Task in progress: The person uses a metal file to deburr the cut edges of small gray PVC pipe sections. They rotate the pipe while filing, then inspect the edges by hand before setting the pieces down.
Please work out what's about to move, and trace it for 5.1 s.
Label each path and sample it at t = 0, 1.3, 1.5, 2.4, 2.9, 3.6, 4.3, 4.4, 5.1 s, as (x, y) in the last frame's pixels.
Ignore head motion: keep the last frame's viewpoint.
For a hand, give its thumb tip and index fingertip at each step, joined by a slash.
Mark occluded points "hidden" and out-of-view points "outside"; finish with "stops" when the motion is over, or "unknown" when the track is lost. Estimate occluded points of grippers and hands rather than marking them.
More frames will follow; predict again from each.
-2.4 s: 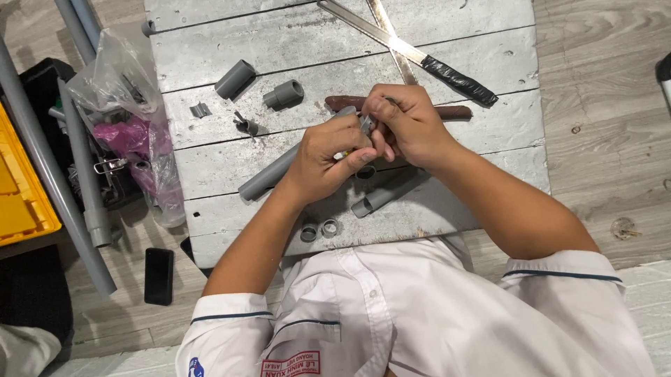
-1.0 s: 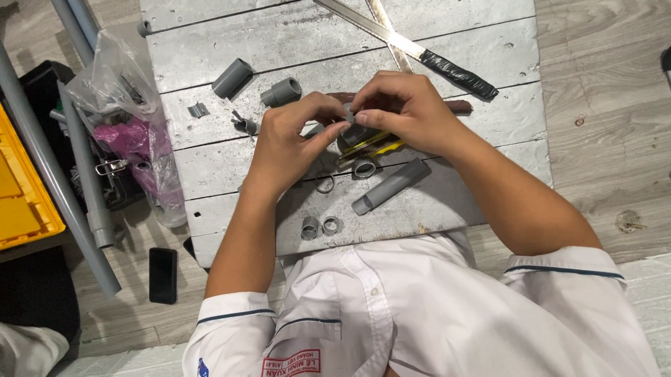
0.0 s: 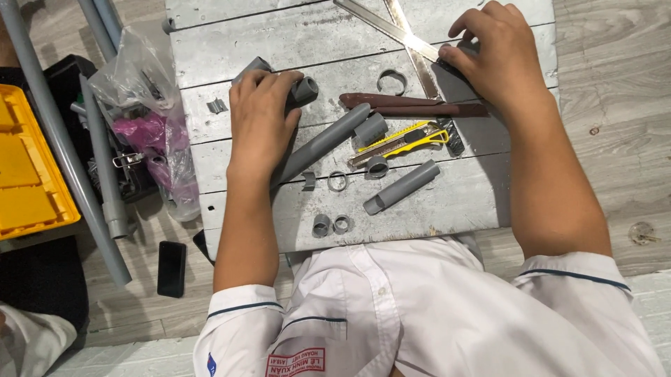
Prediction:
short gray PVC pipe section: (253, 70) (253, 70) (253, 70) (253, 70) (252, 76) (327, 92) (335, 94) (336, 95) (336, 121)
metal blade with black taped handle: (421, 46) (421, 46) (421, 46) (421, 46) (421, 46) (417, 47) (432, 42) (435, 38) (361, 112)
wide gray PVC sleeve: (304, 91) (383, 119) (389, 110) (384, 86) (396, 63) (400, 57) stops
narrow gray PVC insert: hidden (341, 120) (344, 103) (366, 86) (379, 55) (382, 47) stops
left hand: (297, 113)/(300, 78) (320, 105)/(332, 132) (333, 98)/(329, 101) (322, 97)/(311, 59) (249, 89)/(249, 64) (327, 109)/(323, 77) (348, 108)/(337, 86) (345, 105)/(340, 86) (354, 131)/(359, 102)
right hand: (444, 51)/(456, 38) (373, 130)/(383, 114) (377, 122)/(385, 96) (382, 102)/(385, 76) (411, 68)/(423, 46) (437, 54)/(447, 40) (447, 53)/(452, 44) (440, 45)/(451, 37) (394, 98)/(396, 97)

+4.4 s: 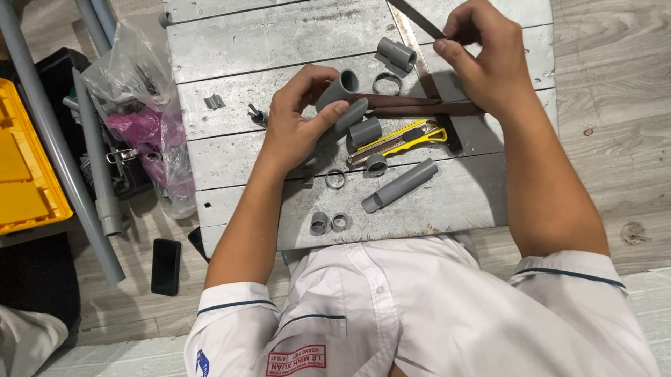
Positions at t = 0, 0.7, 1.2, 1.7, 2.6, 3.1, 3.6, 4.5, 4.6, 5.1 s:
short gray PVC pipe section: (338, 91) (338, 117) (323, 118) (277, 145) (298, 156) (301, 149) (321, 155) (288, 146) (332, 154) (321, 159)
metal blade with black taped handle: (438, 36) (365, 108) (360, 109) (353, 147) (357, 161) (359, 154) (359, 159) (364, 156) (352, 148) (341, 153)
left hand: (345, 102)/(341, 83) (355, 128)/(360, 99) (340, 130)/(341, 98) (300, 168)/(304, 117) (326, 170)/(325, 136) (326, 168)/(323, 131) (346, 174)/(343, 134) (321, 163)/(317, 129) (371, 175)/(361, 135) (352, 177)/(348, 141)
right hand: (441, 43)/(452, 35) (395, 96)/(397, 94) (384, 101)/(393, 102) (387, 152)/(394, 158) (374, 172)/(389, 179) (382, 167)/(397, 169) (385, 172)/(398, 175) (382, 171)/(395, 178) (379, 171)/(391, 171) (368, 169)/(384, 179)

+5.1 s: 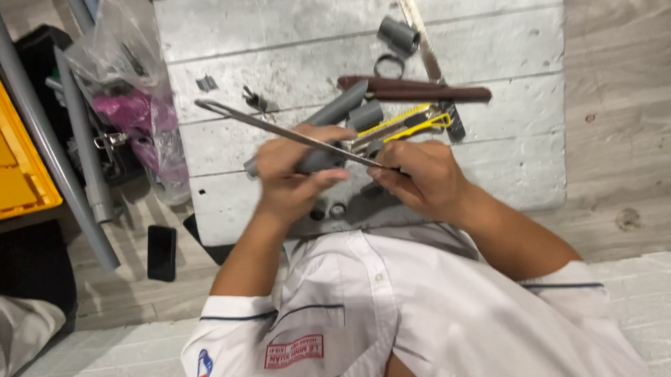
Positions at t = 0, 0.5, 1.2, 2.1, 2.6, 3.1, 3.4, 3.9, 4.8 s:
short gray PVC pipe section: (322, 157) (283, 146) (322, 151) (289, 131) (327, 139) (338, 145) (317, 133) (285, 118) (289, 124)
metal blade with black taped handle: (344, 154) (348, 160) (349, 151) (352, 149) (347, 131) (345, 123) (339, 130) (313, 110) (315, 108)
left hand: (354, 176)/(349, 136) (310, 158)/(305, 137) (352, 176)/(352, 133) (313, 145)/(316, 118) (354, 153)/(351, 125) (365, 157)/(365, 135) (348, 145)/(343, 125) (294, 116)/(295, 93) (303, 121)/(302, 111)
right hand: (370, 166)/(386, 175) (370, 172)/(386, 179) (377, 168)/(391, 175) (371, 167)/(386, 176) (371, 163)/(385, 170) (370, 164)/(384, 171) (366, 168)/(379, 174) (383, 162)/(378, 155) (369, 159)/(366, 153)

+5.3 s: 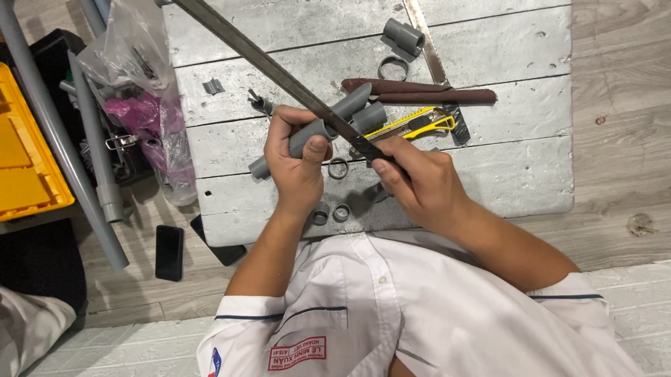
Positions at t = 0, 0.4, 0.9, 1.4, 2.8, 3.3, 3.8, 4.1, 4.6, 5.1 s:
short gray PVC pipe section: (310, 136) (314, 140) (236, 107) (273, 115) (266, 107) (303, 120) (242, 93) (285, 105) (292, 111) (293, 114)
metal blade with black taped handle: (315, 106) (316, 112) (312, 140) (315, 118) (324, 124) (323, 107) (315, 130) (324, 105) (325, 106) (319, 97)
left hand: (316, 133)/(311, 118) (318, 140)/(316, 126) (218, 108)/(236, 101) (264, 104)/(272, 100) (269, 91)/(272, 96) (300, 113)/(307, 109) (213, 90)/(234, 87) (284, 89)/(293, 93) (295, 91)/(289, 100) (287, 104)/(267, 108)
right hand: (378, 162)/(373, 157) (375, 165)/(374, 159) (365, 179)/(365, 173) (367, 174)/(368, 172) (375, 176)/(371, 177) (371, 162)/(366, 161) (370, 181)/(368, 179) (372, 169)/(371, 164) (372, 168)/(369, 163) (365, 166)/(361, 171)

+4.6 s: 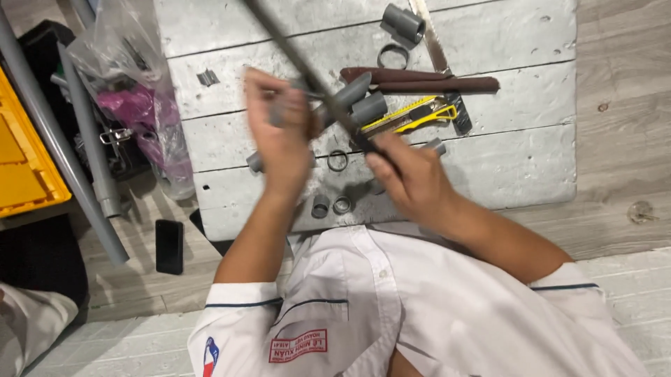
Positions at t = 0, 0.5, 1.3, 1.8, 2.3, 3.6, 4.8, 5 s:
short gray PVC pipe section: (290, 103) (291, 106) (215, 76) (240, 93) (186, 56) (299, 106) (260, 86) (285, 98)
metal blade with black taped handle: (324, 97) (318, 88) (304, 117) (305, 119) (297, 123) (321, 86) (316, 103) (320, 91)
left hand: (294, 82)/(287, 91) (286, 95)/(265, 100) (204, 69)/(190, 76) (196, 91)/(202, 89) (158, 63)/(166, 70) (278, 93)/(258, 104) (241, 79)/(230, 94) (267, 89)/(257, 108)
right hand: (373, 160)/(370, 155) (366, 158)/(362, 164) (355, 176)/(359, 178) (354, 176)/(356, 183) (352, 179)/(351, 190) (360, 158)/(355, 171) (360, 169)/(365, 179) (357, 167)/(360, 173)

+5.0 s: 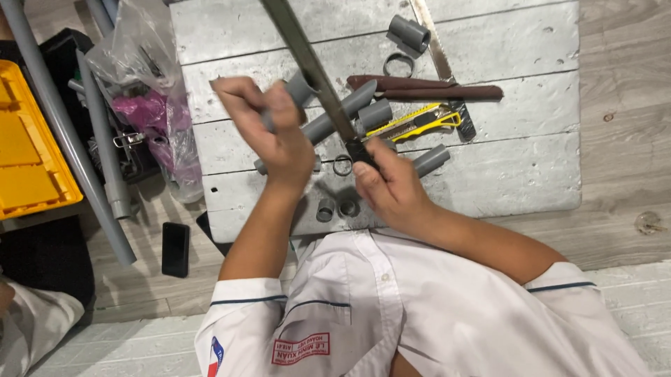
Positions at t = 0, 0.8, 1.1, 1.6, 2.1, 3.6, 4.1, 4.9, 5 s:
short gray PVC pipe section: (290, 98) (332, 94) (328, 70) (328, 76) (351, 83) (319, 73) (364, 92) (361, 94) (367, 99)
metal blade with black taped handle: (325, 93) (358, 62) (457, 12) (429, 25) (410, 55) (413, 63) stops
rolled brown sandpaper: (425, 88) (425, 88) (425, 88) (425, 88) (425, 88) (410, 91) (388, 101) (403, 97) (391, 109)
left hand: (273, 89)/(263, 109) (316, 86)/(306, 84) (313, 62)/(321, 57) (336, 89)/(313, 70) (358, 92)/(359, 60) (317, 85)/(321, 48) (374, 111)/(387, 97) (358, 117)/(372, 71) (371, 124)/(378, 74)
right hand: (359, 168)/(363, 175) (382, 139)/(389, 150) (451, 27)/(441, 34) (435, 40)/(421, 50) (420, 70)/(425, 63) (400, 101)/(410, 81) (391, 94)/(394, 94) (394, 92)/(395, 92) (374, 109)/(382, 106)

